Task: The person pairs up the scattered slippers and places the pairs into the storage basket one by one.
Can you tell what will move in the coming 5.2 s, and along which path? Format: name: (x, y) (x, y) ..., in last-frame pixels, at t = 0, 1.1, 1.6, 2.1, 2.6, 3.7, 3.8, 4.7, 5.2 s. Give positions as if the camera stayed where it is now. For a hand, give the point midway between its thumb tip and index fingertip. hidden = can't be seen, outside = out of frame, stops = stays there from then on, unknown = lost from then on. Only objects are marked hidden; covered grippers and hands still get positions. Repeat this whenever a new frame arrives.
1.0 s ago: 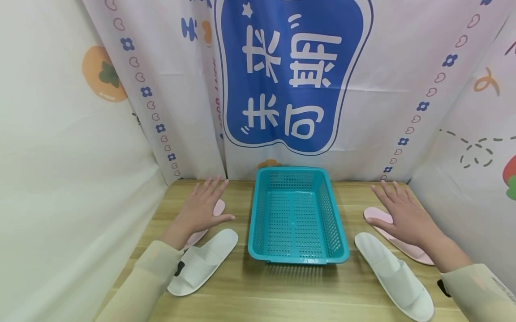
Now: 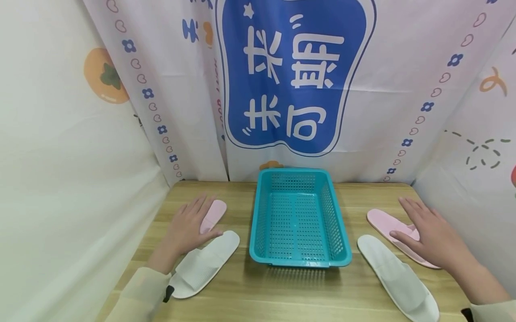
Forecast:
left hand: (211, 214) (200, 242) (199, 252) (199, 258) (196, 260) (195, 265) (195, 266) (195, 263) (195, 261)
right hand: (387, 215) (397, 243) (392, 260) (390, 267) (386, 275) (389, 282) stops

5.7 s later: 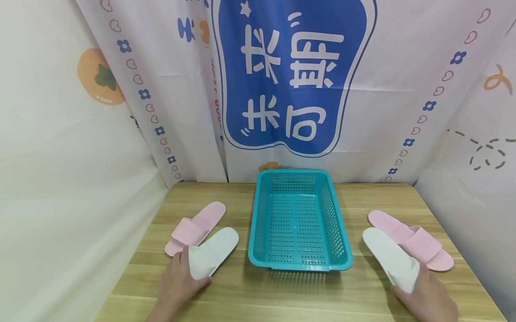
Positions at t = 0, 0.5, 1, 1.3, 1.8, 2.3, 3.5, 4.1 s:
white slipper: (204, 259) (203, 251) (201, 242) (201, 235) (204, 223) (207, 217) (226, 204) (239, 201)
white slipper: (401, 267) (404, 259) (408, 246) (410, 241) (411, 231) (410, 225) (397, 210) (386, 206)
left hand: (192, 262) (191, 255) (189, 247) (189, 240) (190, 229) (191, 223) (210, 207) (223, 203)
right hand: (395, 275) (400, 271) (406, 257) (410, 252) (414, 238) (412, 232) (402, 217) (390, 212)

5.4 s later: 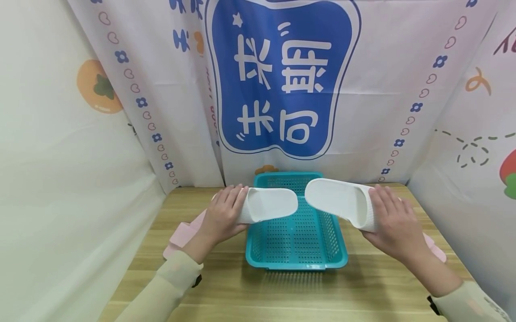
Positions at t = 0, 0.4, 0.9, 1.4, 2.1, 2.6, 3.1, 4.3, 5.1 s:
white slipper: (256, 205) (260, 205) (265, 204) (271, 206) (278, 208) (280, 210) (282, 211) (285, 214) (287, 215)
white slipper: (352, 203) (345, 204) (336, 206) (329, 208) (320, 213) (315, 214) (312, 215) (307, 217) (306, 217)
left hand: (242, 206) (247, 206) (252, 205) (258, 208) (268, 209) (271, 211) (274, 212) (279, 214) (281, 215)
right hand: (360, 208) (353, 211) (343, 212) (336, 214) (328, 217) (323, 218) (319, 219) (312, 219) (309, 220)

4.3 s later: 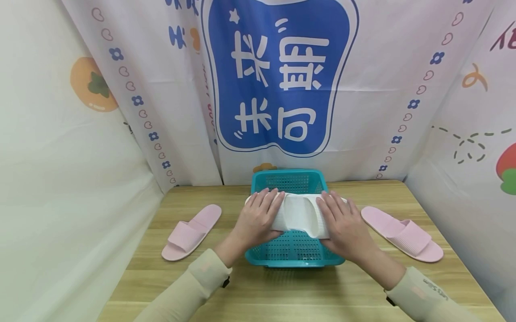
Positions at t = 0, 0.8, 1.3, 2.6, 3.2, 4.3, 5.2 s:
white slipper: (284, 212) (286, 213) (287, 214) (286, 216) (286, 218) (287, 223) (288, 223)
white slipper: (306, 215) (305, 215) (305, 217) (302, 219) (303, 221) (302, 225) (303, 225)
left hand: (277, 212) (280, 213) (283, 213) (280, 216) (280, 218) (280, 223) (279, 222)
right hand: (311, 217) (308, 218) (306, 218) (301, 224) (305, 231) (304, 239) (303, 239)

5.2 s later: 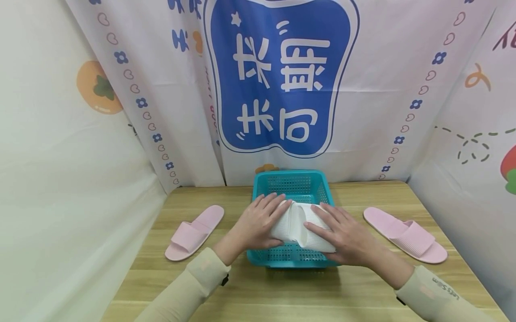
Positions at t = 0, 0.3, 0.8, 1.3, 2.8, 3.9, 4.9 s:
white slipper: (289, 223) (291, 220) (294, 214) (297, 207) (297, 197) (304, 198) (307, 206)
white slipper: (304, 225) (305, 224) (309, 221) (309, 215) (306, 205) (309, 209) (310, 216)
left hand: (280, 223) (275, 221) (259, 219) (252, 225) (250, 236) (250, 237) unknown
right hand: (305, 239) (308, 238) (309, 232) (312, 226) (301, 215) (300, 207) (295, 207)

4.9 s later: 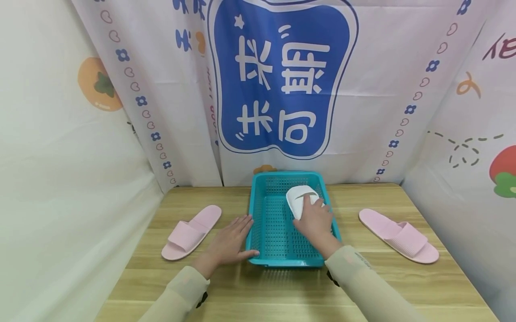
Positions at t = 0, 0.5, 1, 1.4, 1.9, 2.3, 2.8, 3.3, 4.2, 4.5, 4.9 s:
white slipper: (305, 206) (306, 210) (305, 214) (305, 215) (303, 216) (304, 217) stops
white slipper: (308, 216) hidden hidden hidden hidden hidden (304, 234) stops
right hand: (294, 207) (292, 208) (291, 209) (290, 210) (289, 211) (289, 212) (290, 209) (291, 207) (295, 203) (299, 205) (305, 207)

